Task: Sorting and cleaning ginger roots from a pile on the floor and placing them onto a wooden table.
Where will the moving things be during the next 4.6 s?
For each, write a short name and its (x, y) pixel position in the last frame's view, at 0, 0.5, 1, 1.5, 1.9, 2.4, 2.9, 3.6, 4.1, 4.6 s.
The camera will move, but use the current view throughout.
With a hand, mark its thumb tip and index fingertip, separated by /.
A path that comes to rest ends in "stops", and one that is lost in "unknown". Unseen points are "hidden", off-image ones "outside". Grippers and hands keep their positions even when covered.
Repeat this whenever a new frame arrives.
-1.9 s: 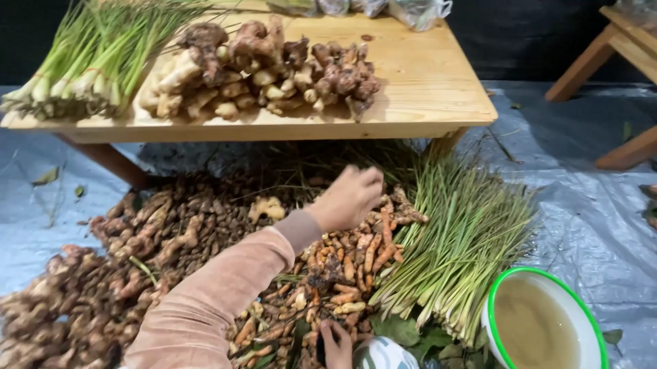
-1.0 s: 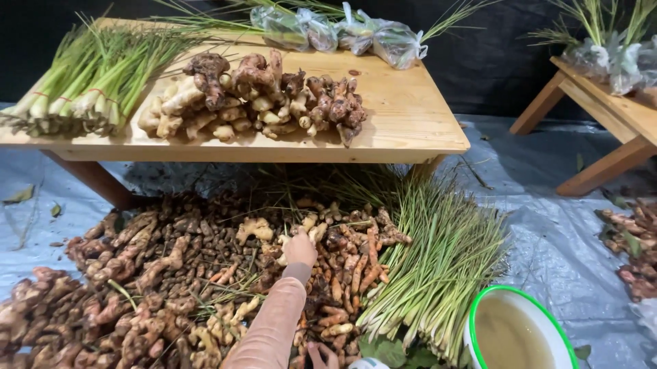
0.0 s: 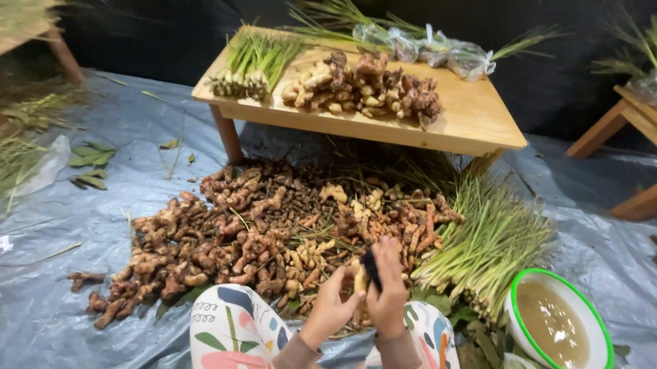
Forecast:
large pale yellow ginger root: (360, 279) (345, 266) (340, 250) (368, 270) (350, 264) (370, 268) (348, 276) (337, 285) (341, 275) (348, 289)
black cleaning cloth: (372, 269) (391, 300) (369, 295) (378, 300) (388, 300) (383, 295) (367, 290) (370, 291) (391, 294) (401, 295)
left hand: (359, 293)/(360, 275) (339, 287)/(336, 271) (336, 280)/(333, 261) (362, 309)/(358, 286) (350, 295)/(342, 272) (361, 294)/(344, 254) (335, 277)/(361, 269) (317, 269)/(339, 262) (304, 263)/(333, 248) (315, 271)/(335, 262)
right hand: (372, 272)/(375, 243) (376, 299)/(387, 278) (371, 314)/(374, 286) (359, 305)/(377, 268) (387, 295)/(391, 270) (367, 294)/(382, 277) (366, 292)/(372, 263) (366, 296)/(367, 267) (379, 296)/(389, 273) (400, 299)/(393, 291)

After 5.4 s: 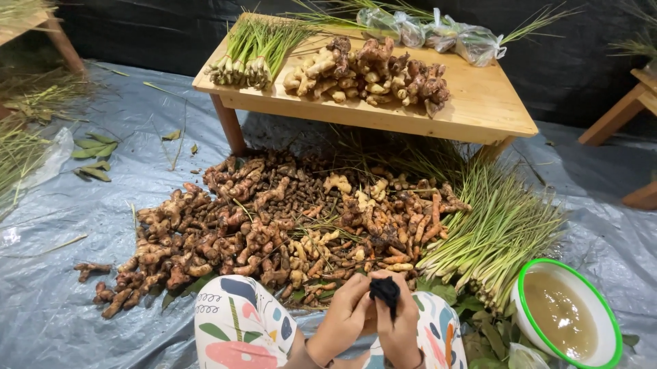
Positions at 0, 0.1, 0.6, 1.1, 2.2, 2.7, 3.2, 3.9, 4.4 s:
large pale yellow ginger root: (370, 311) (372, 313) (355, 294) (353, 270) (366, 289) (371, 296) (367, 297) (358, 288) (357, 286)
black cleaning cloth: (385, 293) (394, 287) (378, 299) (368, 307) (399, 318) (404, 327) (404, 339) (383, 320) (378, 323)
left hand: (371, 297)/(385, 288) (373, 300)/(382, 301) (353, 282)/(369, 280) (353, 273)/(357, 248) (365, 302)/(372, 273) (382, 318)/(387, 289) (373, 312)/(383, 285) (355, 302)/(364, 275) (355, 302)/(362, 271)
right hand: (390, 294)/(385, 283) (387, 291)/(383, 280) (373, 297)/(367, 289) (356, 302)/(368, 281) (375, 310)/(390, 282) (381, 310)/(385, 300) (383, 319)/(384, 316) (364, 307)/(367, 286) (364, 311)/(365, 288)

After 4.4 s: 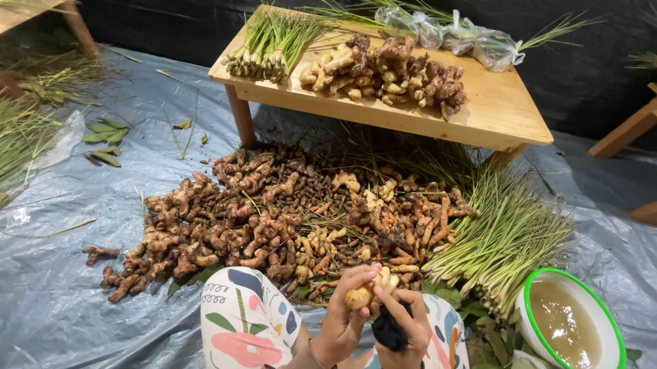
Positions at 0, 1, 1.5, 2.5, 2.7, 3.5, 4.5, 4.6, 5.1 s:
large pale yellow ginger root: (372, 290) (374, 298) (371, 295) (369, 279) (369, 306) (397, 328) (377, 298) (368, 292) (391, 297)
black cleaning cloth: (389, 328) (416, 289) (414, 293) (377, 301) (389, 302) (437, 320) (404, 295) (376, 300) (420, 297)
left hand: (369, 306)/(377, 275) (369, 301)/(375, 276) (360, 293)/(372, 275) (362, 282)/(376, 262) (370, 296)/(381, 273) (378, 297)/(398, 320) (363, 287)/(377, 283) (364, 286)/(380, 276) (380, 302)/(384, 290)
right hand: (374, 315)/(377, 292) (418, 275)/(411, 268) (415, 277)/(406, 269) (376, 301)/(371, 277) (382, 290)/(379, 268) (460, 308)/(439, 313) (401, 286)/(397, 272) (366, 288)/(362, 272) (425, 281)/(421, 268)

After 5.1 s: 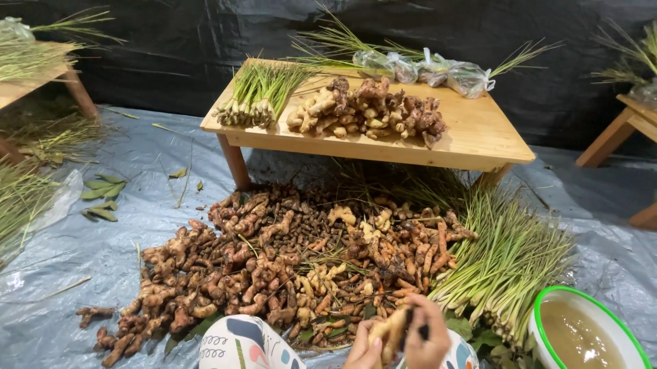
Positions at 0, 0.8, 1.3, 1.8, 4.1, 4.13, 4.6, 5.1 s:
large pale yellow ginger root: (389, 330) (365, 316) (347, 326) (355, 324) (416, 107) stops
black cleaning cloth: (415, 328) (385, 344) (368, 336) (383, 323) (409, 304) (410, 304) (407, 299) (431, 307)
left hand: (378, 337)/(382, 323) (366, 325)/(364, 296) (348, 328)/(365, 324) (347, 322)/(358, 307) (431, 114)/(434, 99) (432, 121)/(438, 108) (382, 324)/(380, 324) (340, 356)/(339, 356)
right hand: (419, 310)/(413, 298) (375, 329)/(382, 313) (352, 327)/(352, 311) (389, 315)/(385, 299) unknown

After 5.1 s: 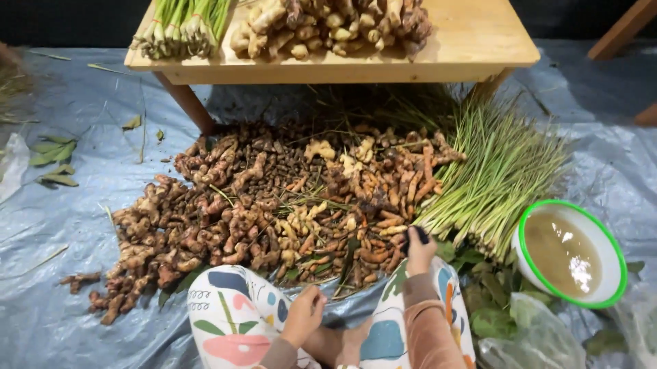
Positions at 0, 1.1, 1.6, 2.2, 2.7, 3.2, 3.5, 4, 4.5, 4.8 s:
black cleaning cloth: (416, 239) (416, 206) (356, 304) (348, 313) (378, 315) (356, 307) (379, 306) (378, 306) (348, 311) (363, 302)
small orange root: hidden hidden (331, 263) (339, 303) (349, 294) (347, 306) (355, 298) (349, 322) (329, 290) (344, 320)
left hand: (322, 301)/(322, 301) (333, 301)/(334, 300) (329, 273)/(336, 258) (342, 308)/(345, 292) (338, 302)/(348, 276) (340, 304)/(349, 291) (351, 313)/(352, 287) (346, 315)/(347, 291) (341, 305)/(329, 284) (349, 328)/(342, 310)
right hand: (412, 229)/(416, 233) (416, 197)/(417, 194) (345, 295)/(339, 274) (344, 289)/(333, 274) (375, 300)/(373, 271) (358, 285)/(352, 268) (380, 285)/(369, 271) (384, 267)/(370, 258) (384, 279)/(368, 264) (350, 277)/(336, 273)

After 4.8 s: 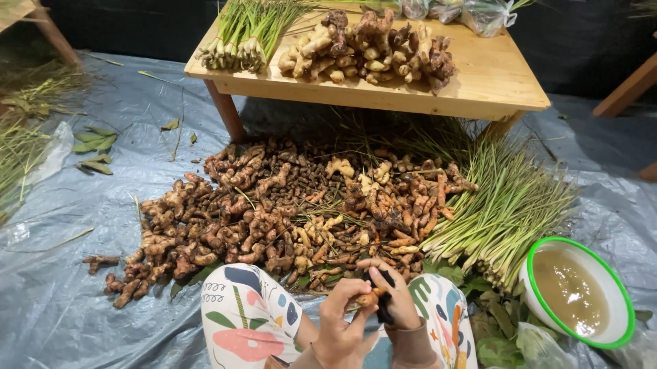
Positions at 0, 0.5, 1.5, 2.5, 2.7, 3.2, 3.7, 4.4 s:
black cleaning cloth: (383, 292) (396, 289) (398, 299) (389, 295) (393, 289) (383, 293) (389, 285) (387, 301)
small orange root: (370, 297) (369, 292) (380, 300) (375, 300) (381, 289) (368, 283) (360, 284) (365, 290)
left hand: (373, 306)/(370, 287) (369, 303)/(370, 278) (375, 303)/(383, 281) (367, 290)/(377, 300) (378, 303)/(385, 301) (366, 294)/(368, 279) (357, 291)/(359, 269) (359, 294)/(366, 266)
right hand: (373, 269)/(360, 265) (397, 269)/(392, 258) (399, 271)/(390, 278) (396, 278)/(377, 281) (399, 271)/(386, 279) (377, 274)/(369, 269) (398, 264)/(378, 258) (376, 275)/(363, 266)

